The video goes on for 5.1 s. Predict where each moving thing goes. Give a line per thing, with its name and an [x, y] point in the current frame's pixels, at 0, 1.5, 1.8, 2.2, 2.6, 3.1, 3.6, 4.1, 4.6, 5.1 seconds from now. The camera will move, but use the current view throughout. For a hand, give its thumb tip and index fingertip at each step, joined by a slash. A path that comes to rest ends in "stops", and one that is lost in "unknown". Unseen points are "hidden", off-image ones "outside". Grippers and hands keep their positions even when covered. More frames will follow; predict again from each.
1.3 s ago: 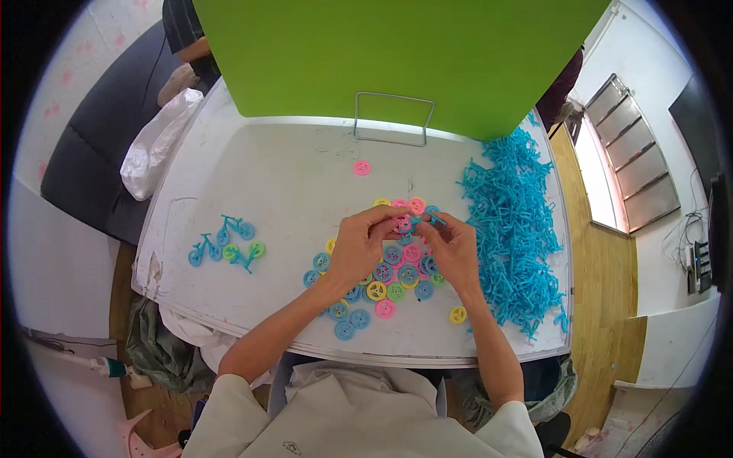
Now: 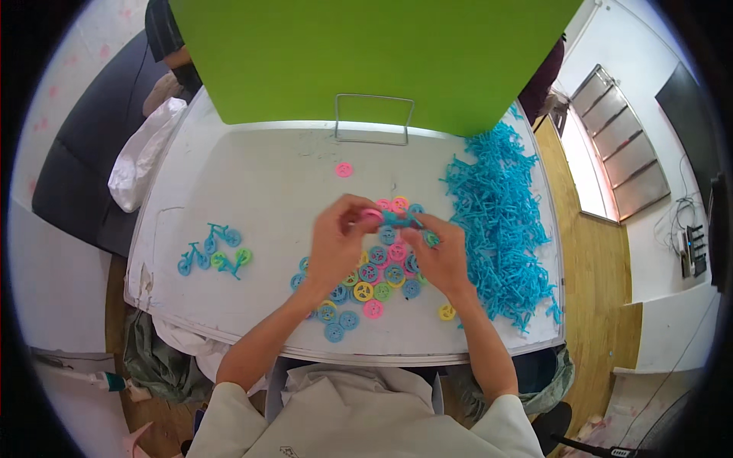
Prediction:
blue toy bicycle with pink wheels: [395, 221] [239, 253] stops
blue toy bicycle frame: hidden [412, 235] [406, 231] [407, 231] [414, 227] [411, 229] [411, 228] [413, 227] [435, 204] [436, 205]
pink toy wheel: hidden [389, 232] [379, 223] [382, 228] [389, 221] [391, 226] [392, 223] [390, 223] [420, 229] [440, 236]
pink toy wheel: [399, 205] [399, 205] [399, 205] [399, 205] [399, 205] [399, 205] [399, 205] [399, 205] [399, 205] [404, 189]
left hand: [371, 215]/[372, 207] [393, 231]/[391, 225] [380, 218]/[381, 220] [381, 224]/[379, 225] [386, 221]/[393, 204] [382, 223]/[392, 216] [383, 223]/[388, 215] [383, 222]/[382, 215] [401, 213]/[400, 205] [401, 207]/[403, 194]
right hand: [412, 223]/[414, 212] [403, 246]/[402, 239] [405, 239]/[404, 223] [403, 237]/[402, 229] [406, 225]/[407, 218] [405, 227]/[403, 222] [406, 224]/[401, 223] [407, 225]/[408, 221] [427, 216]/[430, 196] [438, 206]/[437, 195]

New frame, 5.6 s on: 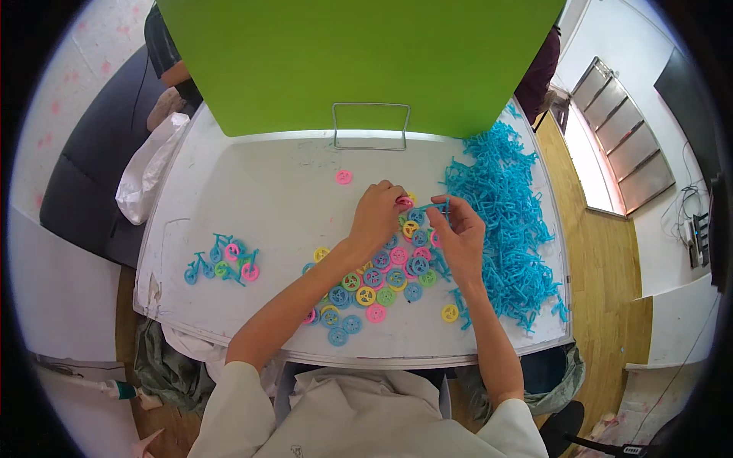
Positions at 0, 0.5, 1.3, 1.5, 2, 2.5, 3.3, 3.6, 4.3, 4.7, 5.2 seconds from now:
blue toy bicycle frame: [432, 208] [415, 226] [411, 223] [411, 224] [407, 230] [404, 234] [404, 237] [307, 238] [234, 266] stops
pink toy wheel: [436, 238] [422, 246] [399, 257] [398, 256] [398, 255] [402, 254] [403, 257] [305, 256] [234, 280] stops
pink toy wheel: [404, 202] [394, 229] [389, 225] [390, 224] [393, 226] [392, 221] [391, 227] [296, 223] [224, 258] stops
blue toy bicycle frame: hidden hidden hidden hidden hidden hidden hidden hidden [487, 194] [426, 220] [402, 236]
yellow toy wheel: [322, 254] [322, 254] [322, 254] [322, 254] [322, 254] [322, 254] [322, 254] [322, 254] [329, 258] [347, 258] [380, 235]
left hand: [404, 205]/[402, 197] [395, 226]/[399, 217] [392, 229]/[392, 216] [394, 230]/[395, 215] [387, 229]/[395, 212] [386, 225]/[391, 211] [383, 222]/[389, 214] [288, 217]/[298, 210] [323, 255]/[321, 242] [346, 256]/[344, 243] [378, 228]/[379, 231]
right hand: [428, 212]/[430, 202] [409, 229]/[411, 217] [404, 231]/[405, 222] [404, 229]/[404, 223] [405, 230]/[406, 213] [406, 231]/[408, 221] [408, 236]/[408, 223] [459, 222]/[464, 201] [477, 200]/[480, 198] [426, 217]/[425, 211] [398, 244]/[398, 232]

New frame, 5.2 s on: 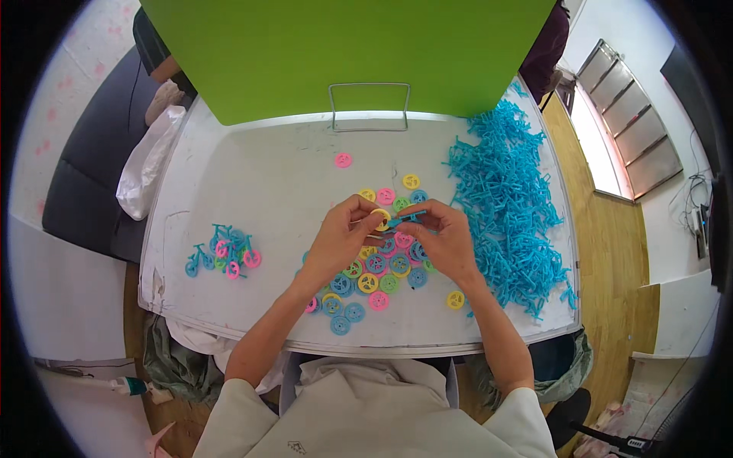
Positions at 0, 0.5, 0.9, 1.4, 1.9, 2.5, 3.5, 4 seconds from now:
blue toy bicycle frame: [404, 220] [403, 218] [404, 219] [411, 206] [406, 216] stops
yellow toy wheel: [380, 220] [378, 217] [380, 216] [385, 216] [389, 214] [388, 212] [387, 206] [382, 219]
left hand: [379, 212]/[380, 215] [376, 214]/[378, 216] [378, 215]/[381, 214] [381, 212]/[391, 202] [381, 213]/[388, 201] [380, 212]/[385, 198] [379, 214]/[376, 205] [383, 224]/[382, 201]
right hand: [400, 228]/[400, 216] [400, 227]/[401, 215] [400, 227]/[400, 215] [405, 213]/[411, 191] [405, 220]/[404, 207] [402, 219]/[402, 207] [403, 217]/[405, 206] [406, 222]/[409, 206]

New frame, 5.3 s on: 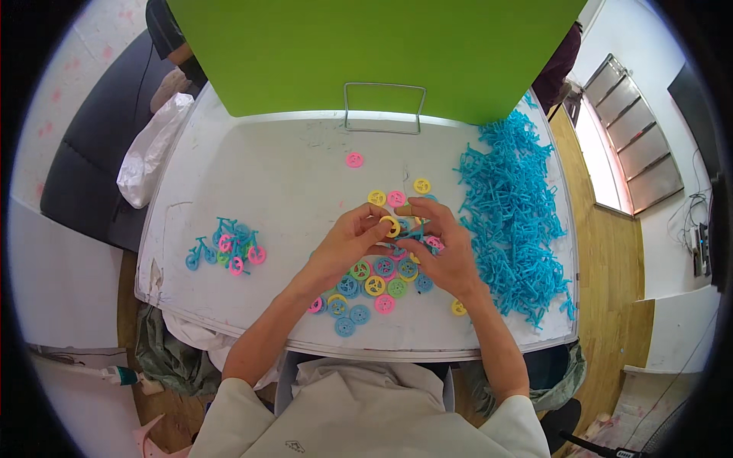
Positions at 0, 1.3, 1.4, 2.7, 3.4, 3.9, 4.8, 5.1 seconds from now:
blue toy bicycle frame: [415, 232] [408, 228] [408, 228] [407, 233] [399, 230] [247, 238] [242, 245] [242, 245]
yellow toy wheel: hidden [410, 257] [410, 257] [404, 257] [395, 253] [335, 255] [226, 257] [226, 257]
yellow toy wheel: [389, 227] [384, 222] [384, 222] [393, 220] [386, 217] [238, 226] stops
blue toy bicycle frame: hidden hidden hidden hidden hidden hidden [429, 205] [415, 211]
green toy wheel: hidden hidden hidden hidden hidden hidden [389, 207] [399, 221]
left hand: [388, 220]/[393, 221] [381, 219]/[382, 220] [381, 220]/[383, 221] [387, 217]/[396, 204] [380, 211]/[389, 205] [233, 222]/[238, 209] [387, 209]/[395, 199] [398, 214]/[405, 209]
right hand: [404, 243]/[412, 201] [401, 232]/[402, 223] [401, 232]/[402, 222] [409, 227]/[409, 220] [409, 231]/[408, 219] [470, 222]/[473, 207] [440, 209]/[435, 189] [426, 217]/[420, 199]

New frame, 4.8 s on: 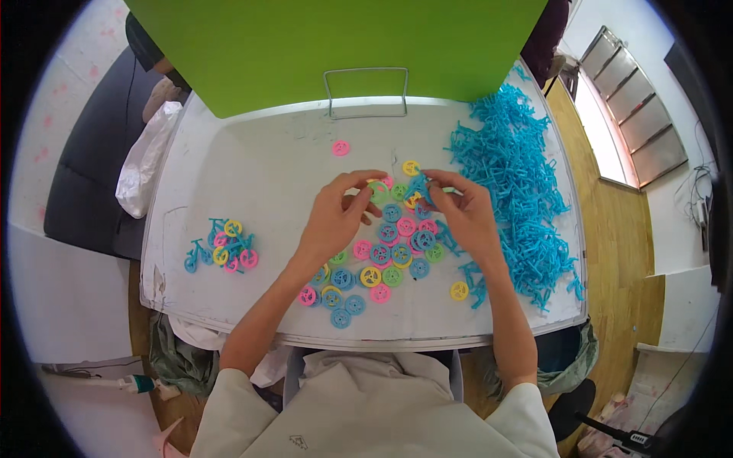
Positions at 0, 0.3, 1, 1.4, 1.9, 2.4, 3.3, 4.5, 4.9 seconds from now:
blue toy bicycle frame: [419, 187] [405, 194] [410, 198] [406, 202] [403, 211] [404, 206] [405, 205] [399, 206] [409, 218]
green toy wheel: [377, 192] [388, 206] [382, 203] [381, 206] [380, 210] [383, 207] [388, 203] [388, 205] [395, 198]
left hand: [374, 195]/[382, 184] [386, 199]/[395, 193] [382, 199]/[384, 191] [380, 204]/[380, 198] [378, 209]/[375, 204] [379, 205]/[375, 201] [379, 201]/[387, 191] [379, 203]/[386, 191] [388, 192]/[397, 183]
right hand: [430, 191]/[425, 170] [416, 200]/[410, 181] [407, 205]/[409, 183] [400, 212]/[402, 199] [396, 220]/[396, 205] [399, 213]/[401, 199] [402, 211]/[405, 198] [404, 210]/[408, 200] [408, 217]/[401, 196]

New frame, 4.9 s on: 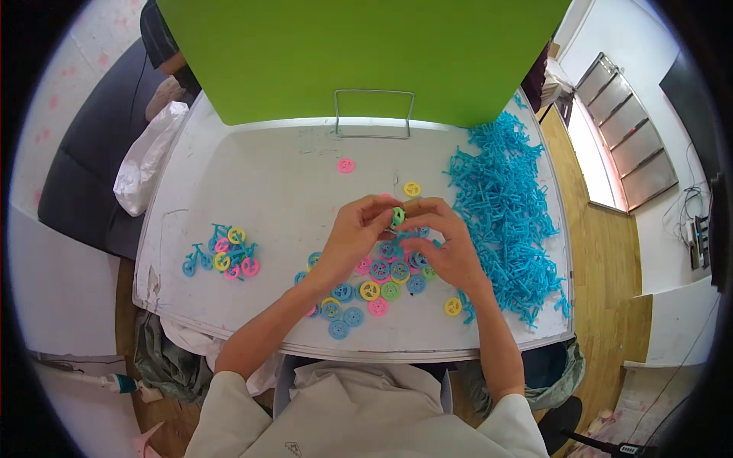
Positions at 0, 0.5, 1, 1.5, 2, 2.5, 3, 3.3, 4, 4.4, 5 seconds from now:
blue toy bicycle frame: [410, 236] [421, 211] [414, 216] [412, 229] [413, 223] [416, 223] [423, 217] [420, 216] [229, 244] stops
green toy wheel: [397, 216] hidden hidden hidden hidden [419, 243] [357, 247] [320, 248] [244, 251] stops
green toy wheel: hidden [394, 207] [388, 218] [388, 224] [389, 219] [399, 224] [402, 217] [395, 217] [216, 245] stops
green toy wheel: hidden hidden hidden hidden hidden [333, 265] [333, 265] [333, 265] [333, 265] [333, 265] [395, 222]
blue toy bicycle frame: hidden hidden hidden hidden hidden hidden hidden hidden hidden [469, 202] [412, 239]
left hand: [391, 211]/[399, 203] [396, 208]/[394, 200] [390, 212]/[392, 213] [390, 219]/[392, 220] [382, 219]/[387, 216] [381, 223]/[397, 210] [391, 223]/[399, 212] [386, 218]/[394, 208] [218, 243]/[215, 227] [327, 259]/[329, 243] [393, 215]/[392, 214]
right hand: [409, 235]/[404, 215] [428, 217]/[427, 208] [420, 226]/[420, 213] [413, 235]/[413, 224] [409, 230]/[410, 228] [415, 220]/[409, 227] [420, 215]/[416, 219] [416, 220]/[419, 214] [462, 233]/[462, 217] [470, 213]/[476, 203] [411, 242]/[411, 229]

